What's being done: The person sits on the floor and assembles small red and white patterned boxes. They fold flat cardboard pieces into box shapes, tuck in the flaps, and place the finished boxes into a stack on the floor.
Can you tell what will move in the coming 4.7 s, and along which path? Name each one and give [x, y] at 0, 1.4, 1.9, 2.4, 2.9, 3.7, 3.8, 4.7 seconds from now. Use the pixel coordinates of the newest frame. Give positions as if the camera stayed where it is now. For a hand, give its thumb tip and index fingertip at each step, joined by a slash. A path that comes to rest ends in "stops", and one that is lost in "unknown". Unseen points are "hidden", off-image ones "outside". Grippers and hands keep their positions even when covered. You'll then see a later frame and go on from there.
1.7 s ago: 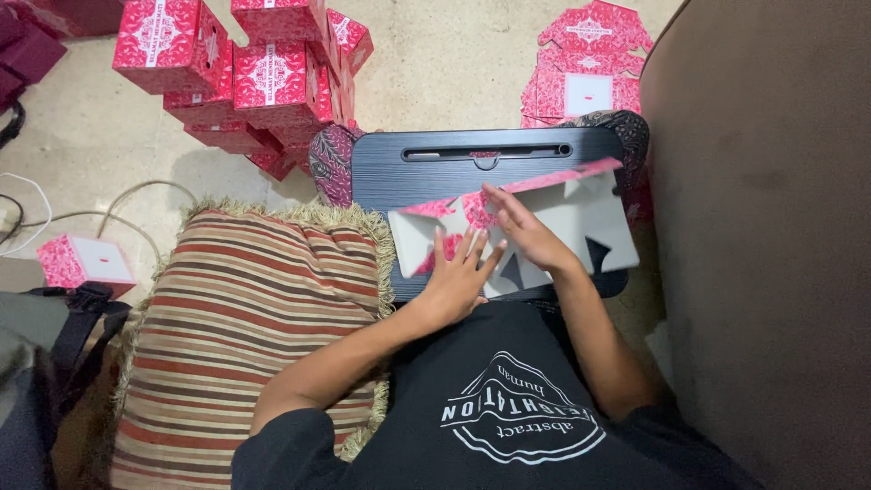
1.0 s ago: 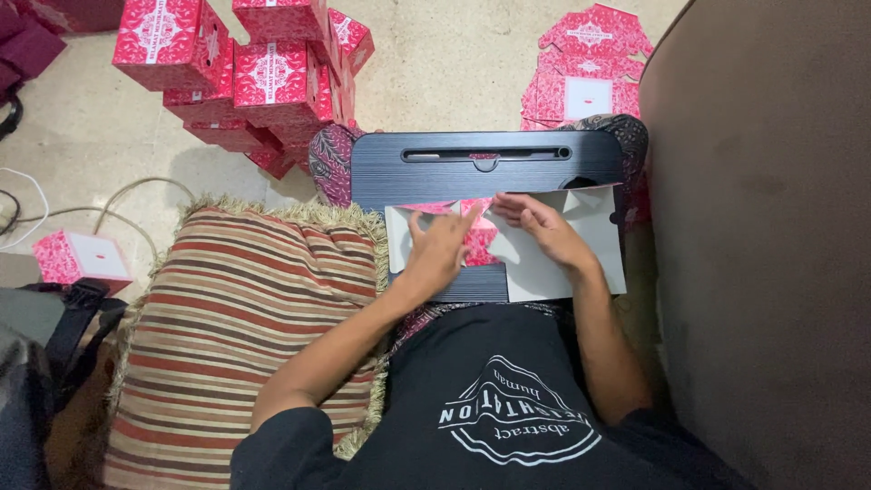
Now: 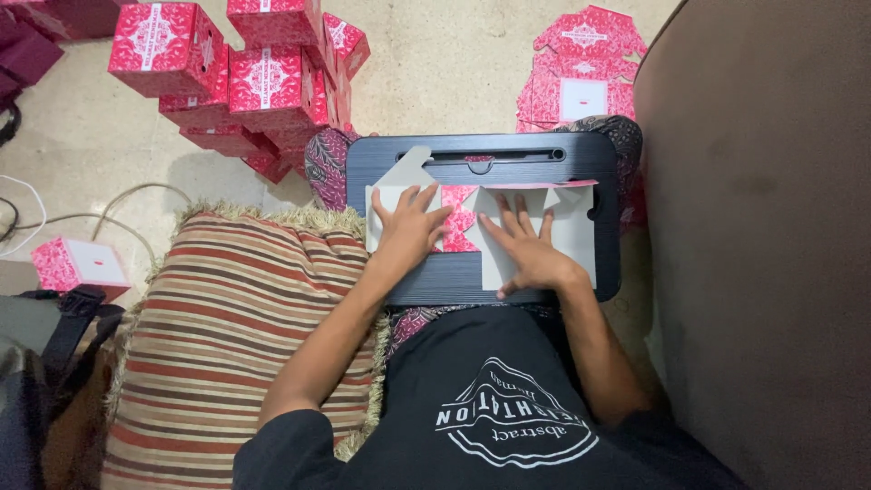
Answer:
red and white patterned box: [487, 225] [461, 226] [476, 211] [485, 215] [483, 214] [496, 193] [498, 196] [455, 218]
left hand: [449, 230]/[451, 213] [468, 313]/[508, 247] [498, 289]/[498, 226] [493, 306]/[509, 243] [497, 303]/[511, 247] [478, 277]/[512, 241] [480, 272]/[510, 243] [491, 233]/[490, 218]
right hand: [501, 300]/[483, 222] [516, 231]/[505, 199] [521, 214]/[521, 188] [560, 222]/[566, 191] [544, 201]/[552, 194] [561, 225]/[558, 204] [561, 223]/[555, 192] [471, 238]/[482, 196]

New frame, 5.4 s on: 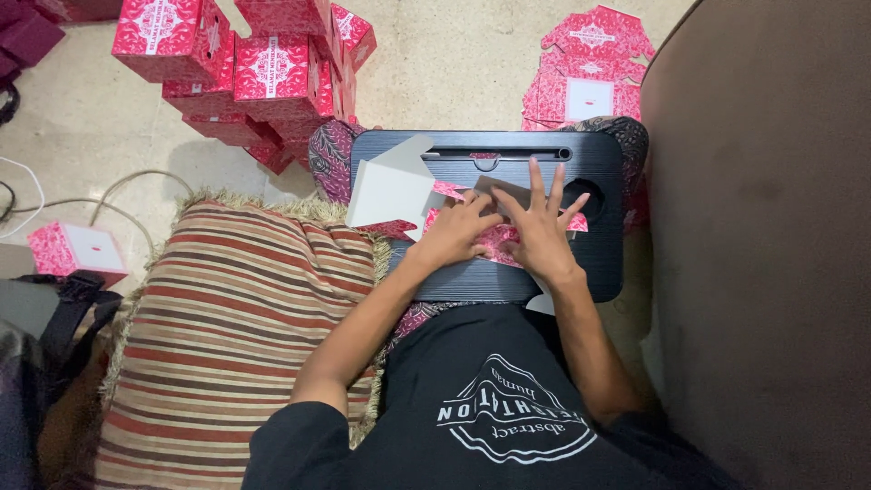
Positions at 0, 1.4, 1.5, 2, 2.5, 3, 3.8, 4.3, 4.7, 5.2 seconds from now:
red and white patterned box: [465, 218] [472, 187] [472, 188] [471, 185] [474, 211] [458, 224] [463, 198] [464, 187] [476, 177] [513, 188]
left hand: [487, 255]/[501, 223] [481, 225]/[494, 204] [480, 226]/[494, 203] [485, 212]/[488, 188] [491, 227]/[484, 175] [485, 221]/[487, 178] [460, 196]/[437, 148] [487, 214]/[476, 186] [501, 242]/[512, 213] [466, 215]/[469, 181]
right hand: [508, 250]/[494, 193] [540, 214]/[564, 200] [540, 215]/[565, 202] [547, 209]/[555, 205] [540, 200]/[546, 204] [516, 223]/[523, 213] [545, 203]/[541, 222] [523, 213]/[526, 224] [523, 214]/[526, 222] [456, 266]/[453, 230]

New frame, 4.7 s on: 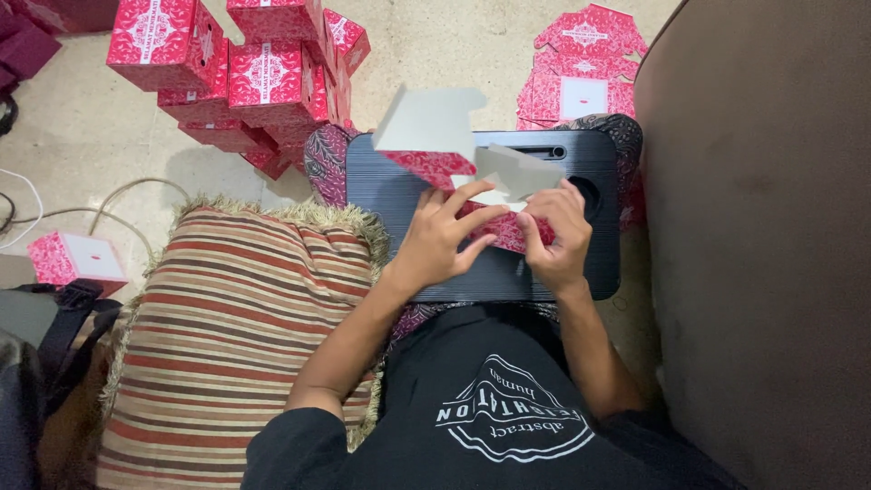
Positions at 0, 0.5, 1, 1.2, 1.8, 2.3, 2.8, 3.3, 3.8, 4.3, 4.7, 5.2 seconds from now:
red and white patterned box: [470, 174] [508, 184] [489, 218] [489, 212] [526, 193] [518, 190] [529, 190] [525, 193] [531, 186] [552, 179] [534, 177] [522, 165]
left hand: [496, 239]/[507, 210] [461, 212]/[463, 179] [493, 283]/[470, 252] [503, 302]/[480, 242] [481, 231]/[474, 218] [465, 216]/[471, 211] [479, 227]/[488, 219] [488, 234]/[492, 224] [482, 216]/[487, 202] [479, 206]/[471, 182] [487, 209]/[489, 196] [493, 215]/[496, 209]
right hand: [517, 210]/[521, 218] [453, 263]/[449, 228] [503, 259]/[490, 241] [500, 256]/[487, 240] [541, 208]/[542, 204] [556, 202]/[554, 200] [528, 204]/[521, 197] [514, 212]/[510, 201] [508, 220]/[498, 214] [538, 200]/[542, 189] [510, 215]/[510, 195] [506, 215]/[499, 207]

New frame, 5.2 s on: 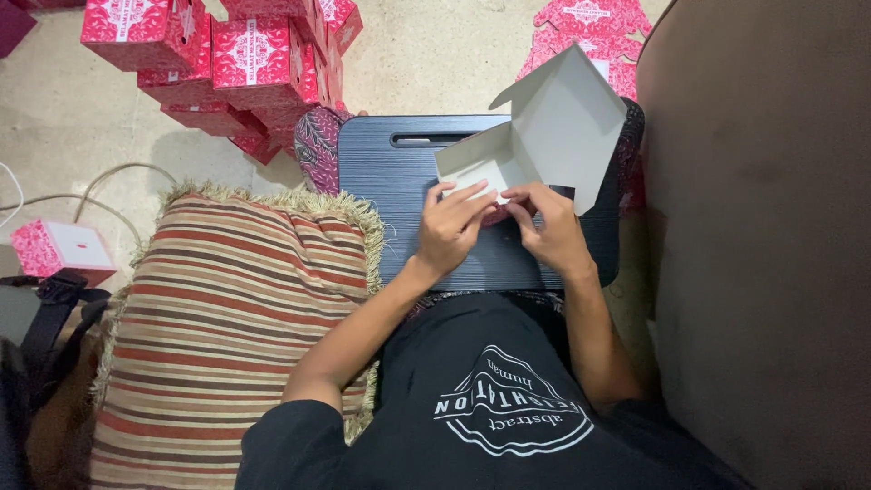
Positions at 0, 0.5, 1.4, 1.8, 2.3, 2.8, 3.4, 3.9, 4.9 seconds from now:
red and white patterned box: [524, 152] [515, 155] [483, 237] [485, 251] [490, 230] [506, 221] [486, 206] stops
left hand: [493, 204]/[497, 198] [501, 215]/[494, 214] [433, 185]/[457, 175] [477, 212]/[479, 217] [453, 187]/[456, 162] [461, 209]/[462, 199] [440, 191]/[442, 189] stops
right hand: [507, 205]/[500, 196] [502, 202]/[496, 198] [506, 244]/[502, 234] [495, 220]/[502, 208] [547, 201]/[549, 160] [575, 230]/[580, 229] [537, 196]/[560, 210] [535, 222]/[548, 208] [529, 221]/[547, 199]

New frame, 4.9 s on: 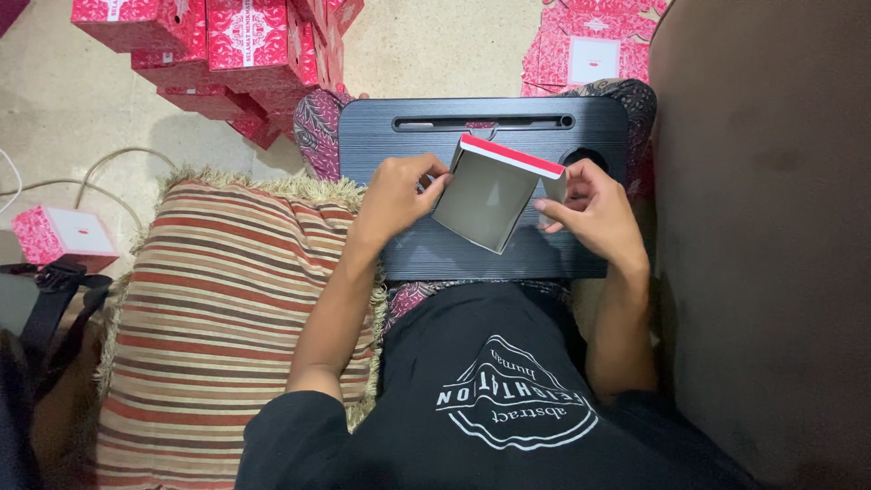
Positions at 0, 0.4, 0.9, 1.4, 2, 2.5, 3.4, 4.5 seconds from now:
red and white patterned box: [493, 191] [493, 188] [494, 187] [494, 185] [499, 172] [502, 160] [509, 168] [502, 177]
left hand: [446, 179]/[448, 176] [445, 178]/[446, 175] [443, 178]/[444, 175] [444, 179]/[445, 175] [464, 183]/[452, 138] [466, 176]/[465, 173] [475, 217]/[468, 216] [480, 179]/[445, 122]
right hand: [535, 207]/[555, 184] [528, 204]/[548, 179] [523, 203]/[550, 170] [521, 206]/[549, 167] [510, 214]/[560, 134] [526, 183]/[532, 175] [537, 212]/[541, 198] [512, 186]/[532, 132]

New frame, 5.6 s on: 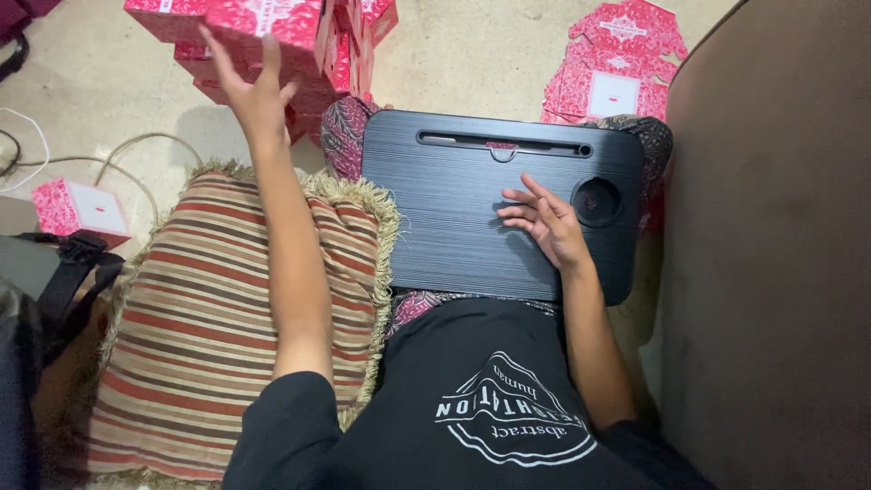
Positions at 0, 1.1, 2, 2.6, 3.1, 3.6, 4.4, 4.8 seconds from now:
red and white patterned box: [269, 24] outside stops
flat red patterned cardboard blank: [615, 73] [615, 73] [621, 85] [621, 79] [627, 66] [625, 61] [623, 66] [626, 48]
left hand: [270, 36]/[197, 26] [444, 140]/[445, 101] [439, 151]/[442, 109] stops
right hand: [539, 203]/[524, 176] [556, 96]/[594, 86] [563, 91]/[591, 67] [594, 72]/[595, 73] [596, 39]/[608, 47] [584, 23]/[611, 39] [609, 16]/[608, 52] [629, 16]/[627, 20]

